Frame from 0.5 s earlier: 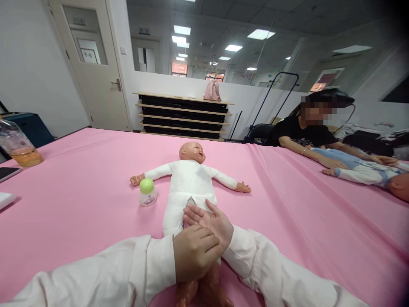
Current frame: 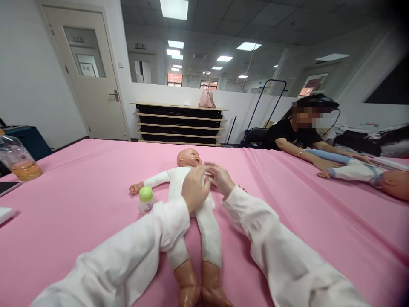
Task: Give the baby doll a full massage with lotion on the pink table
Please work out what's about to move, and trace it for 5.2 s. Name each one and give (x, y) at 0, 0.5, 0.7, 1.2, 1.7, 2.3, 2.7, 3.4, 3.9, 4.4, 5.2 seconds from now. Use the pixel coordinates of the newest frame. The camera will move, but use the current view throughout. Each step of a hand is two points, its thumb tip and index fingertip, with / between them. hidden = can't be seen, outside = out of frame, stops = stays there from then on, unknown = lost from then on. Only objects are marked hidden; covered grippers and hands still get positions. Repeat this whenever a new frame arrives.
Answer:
left hand: (207, 177)/(213, 168) (190, 152)/(185, 149) (181, 154)/(177, 153) (185, 155)/(181, 151) (185, 154)/(183, 150) (188, 155)/(185, 151) (185, 154)/(184, 151) (182, 154)/(184, 150) (186, 153)/(183, 150) (183, 154)/(183, 150) (181, 155)/(183, 150)
right hand: (207, 167)/(204, 162) (195, 147)/(192, 151) (190, 151)/(187, 152) (192, 155)/(193, 152) (192, 155)/(194, 152) (191, 155)/(193, 153) (193, 154)/(193, 154) (195, 155)/(193, 153) (191, 154)/(193, 153) (195, 157)/(193, 153) (195, 158)/(193, 153)

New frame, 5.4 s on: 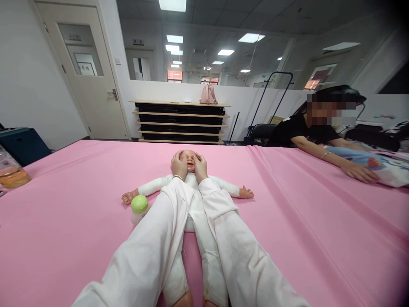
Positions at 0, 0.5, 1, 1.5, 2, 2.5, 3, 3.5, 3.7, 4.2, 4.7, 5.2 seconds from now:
left hand: (183, 155)/(184, 151) (184, 156)/(184, 151) (186, 156)/(184, 151) (187, 155)/(183, 151) (182, 156)/(183, 151) (179, 157)/(181, 153) (192, 168)/(186, 157) (192, 170)/(186, 157) (189, 169)/(186, 157) (188, 168)/(186, 157) (191, 169)/(186, 157) (192, 169)/(186, 157)
right hand: (194, 156)/(194, 153) (197, 158)/(195, 154) (193, 156)/(194, 153) (192, 156)/(194, 153) (197, 158)/(195, 154) (199, 162)/(194, 157) (194, 169)/(199, 160) stops

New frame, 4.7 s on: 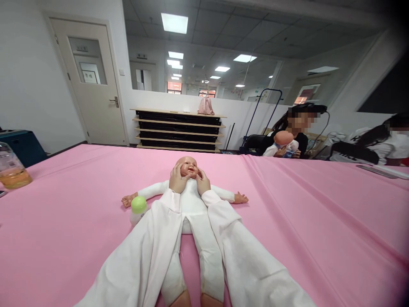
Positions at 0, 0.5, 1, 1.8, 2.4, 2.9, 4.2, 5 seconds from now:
left hand: (188, 174)/(184, 163) (189, 175)/(184, 163) (189, 177)/(184, 163) (188, 177)/(184, 163) (186, 174)/(183, 163) (189, 175)/(183, 163) (188, 174)/(183, 164) (178, 170)/(183, 164)

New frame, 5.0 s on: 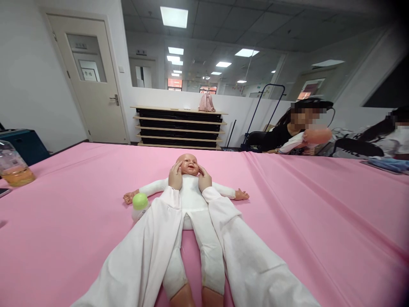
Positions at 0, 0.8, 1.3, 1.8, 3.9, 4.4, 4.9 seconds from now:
left hand: (179, 167)/(183, 161) (159, 183)/(162, 179) (161, 185)/(162, 180) (144, 179)/(142, 178) unknown
right hand: (200, 174)/(196, 164) (222, 187)/(222, 185) (221, 189)/(222, 187) (229, 195)/(232, 185) unknown

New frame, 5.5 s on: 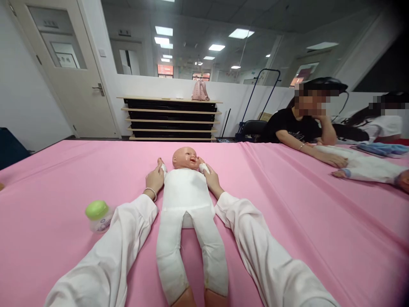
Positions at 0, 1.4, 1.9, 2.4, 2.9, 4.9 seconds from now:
left hand: (162, 169)/(162, 161) (159, 172)/(147, 159) (157, 199)/(145, 182) (156, 224)/(154, 207) (157, 189)/(148, 177) (164, 173)/(154, 161)
right hand: (204, 169)/(202, 163) (208, 172)/(213, 159) (212, 197)/(228, 178) (212, 218)/(218, 202) (223, 181)/(229, 176) (209, 170)/(216, 163)

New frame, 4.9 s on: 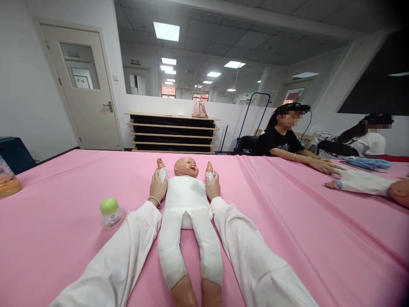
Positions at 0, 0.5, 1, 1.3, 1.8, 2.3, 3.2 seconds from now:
left hand: (166, 179)/(158, 168) (163, 197)/(147, 181) (162, 225)/(157, 208) (159, 210)/(152, 195) (165, 175)/(155, 165) (166, 175)/(161, 166) (167, 178)/(166, 167)
right hand: (207, 177)/(213, 171) (209, 197)/(222, 182) (213, 223)/(215, 203) (216, 210)/(216, 198) (218, 171)/(220, 168) (210, 176)/(212, 167) (210, 178)/(209, 171)

